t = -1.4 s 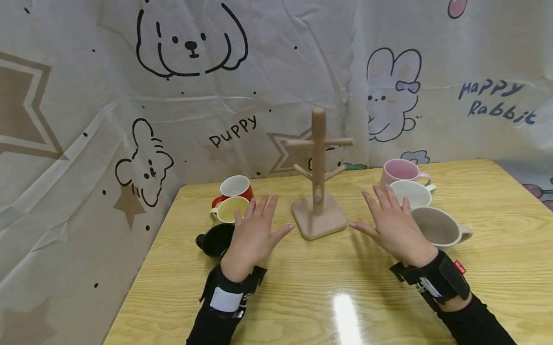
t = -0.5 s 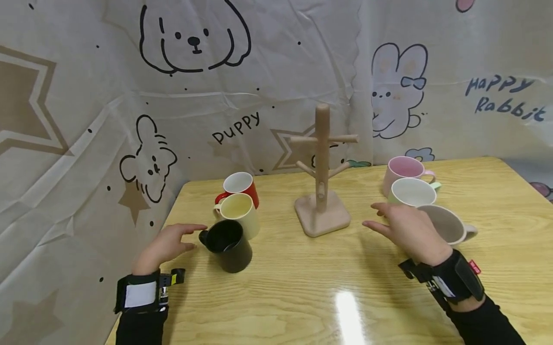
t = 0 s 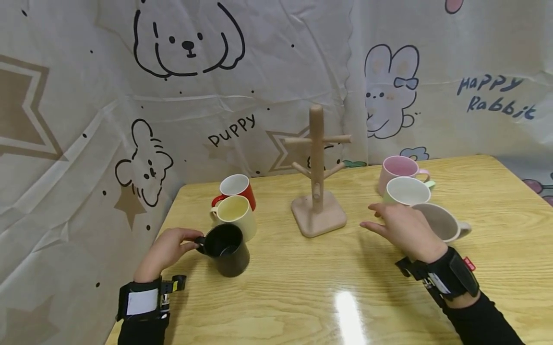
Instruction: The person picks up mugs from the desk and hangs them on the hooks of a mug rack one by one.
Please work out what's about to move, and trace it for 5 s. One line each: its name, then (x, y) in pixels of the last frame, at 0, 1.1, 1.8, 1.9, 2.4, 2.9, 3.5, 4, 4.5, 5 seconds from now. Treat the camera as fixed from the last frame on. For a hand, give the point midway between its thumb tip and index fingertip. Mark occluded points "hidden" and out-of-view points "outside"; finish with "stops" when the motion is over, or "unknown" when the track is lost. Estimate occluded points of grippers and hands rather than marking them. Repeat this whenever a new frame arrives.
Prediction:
black mug: (227, 249) (279, 251) (330, 244) (330, 246) (332, 245) (333, 247) (334, 250) (333, 245) (337, 223) (331, 217)
left hand: (199, 238) (245, 237) (291, 229) (291, 230) (295, 236) (295, 236) (297, 236) (292, 223) (283, 225) (286, 237)
right hand: (357, 215) (356, 216) (358, 215) (357, 216) (354, 210) (331, 217) (320, 229) (324, 224) (334, 208) (330, 203)

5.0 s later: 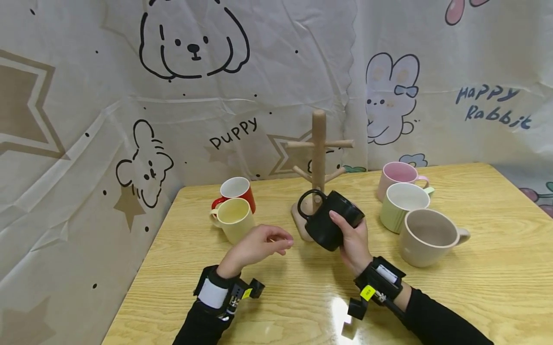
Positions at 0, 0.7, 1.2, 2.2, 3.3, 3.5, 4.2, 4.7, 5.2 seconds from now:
black mug: (333, 220) (325, 218) (323, 217) (319, 218) (320, 218) (320, 218) (307, 203) (299, 197) (296, 191)
right hand: (331, 206) (324, 210) (321, 213) (336, 209) (305, 125) (306, 128) (314, 120) stops

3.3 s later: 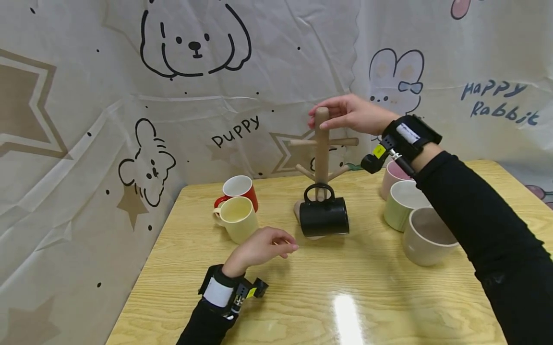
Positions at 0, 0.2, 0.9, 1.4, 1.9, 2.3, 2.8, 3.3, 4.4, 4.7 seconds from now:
black mug: (323, 217) (323, 217) (310, 202) (302, 195) stops
left hand: (291, 244) (290, 244) (289, 243) (289, 244) (288, 242) (288, 242) (285, 241) (281, 239) (276, 235) (276, 237)
right hand: (307, 123) (309, 126) (317, 118) (315, 118) (314, 119) (328, 104) (399, 171) (404, 182) (399, 192) (397, 194)

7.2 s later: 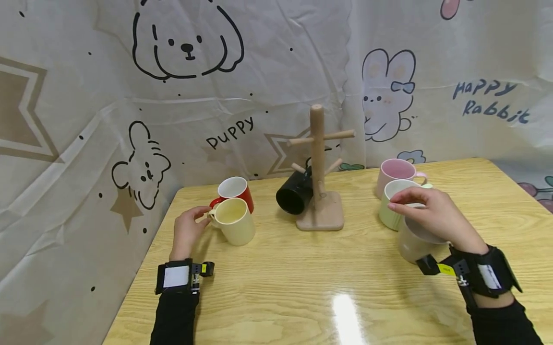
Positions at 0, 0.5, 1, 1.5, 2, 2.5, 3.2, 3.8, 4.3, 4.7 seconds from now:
pale yellow mug: (235, 221) (237, 225) (238, 227) (257, 228) (295, 235) (333, 241) (329, 245) stops
left hand: (207, 210) (210, 223) (215, 228) (230, 226) (266, 230) (298, 234) (298, 235) (297, 235) (295, 238) (292, 228)
right hand: (381, 203) (379, 204) (377, 206) (376, 206) (372, 208) (372, 208) (354, 210) (317, 229) (312, 239) (313, 237)

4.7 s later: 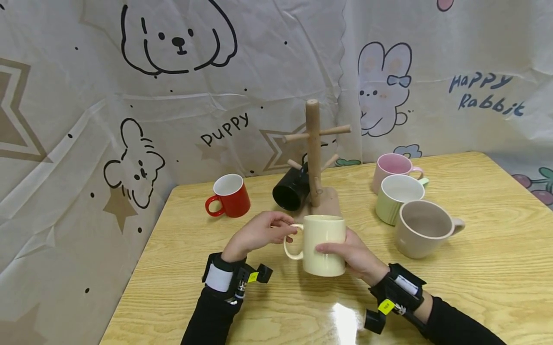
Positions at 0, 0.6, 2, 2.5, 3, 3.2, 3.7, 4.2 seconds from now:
pale yellow mug: (324, 245) (340, 221) (326, 210) stops
left hand: (288, 225) (241, 195) stops
right hand: (310, 234) (331, 214) (319, 208) (319, 206) (320, 206) (319, 206) (334, 198) (360, 184)

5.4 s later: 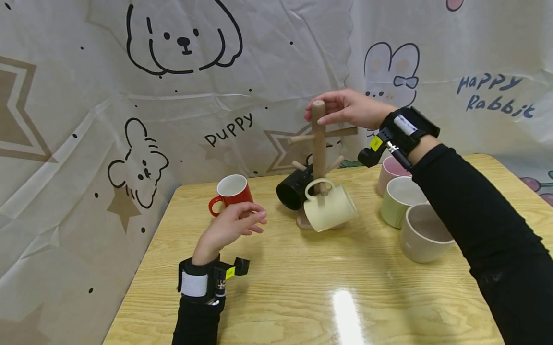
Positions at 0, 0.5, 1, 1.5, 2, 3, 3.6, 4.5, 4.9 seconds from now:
black mug: (294, 190) (294, 189) (302, 182) (326, 180) (337, 185) stops
pale yellow mug: (330, 208) (329, 208) (321, 214) (306, 211) (291, 194) stops
right hand: (305, 120) (306, 121) (312, 121) (311, 123) (305, 117) (336, 124) (392, 174) (386, 183) (373, 200)

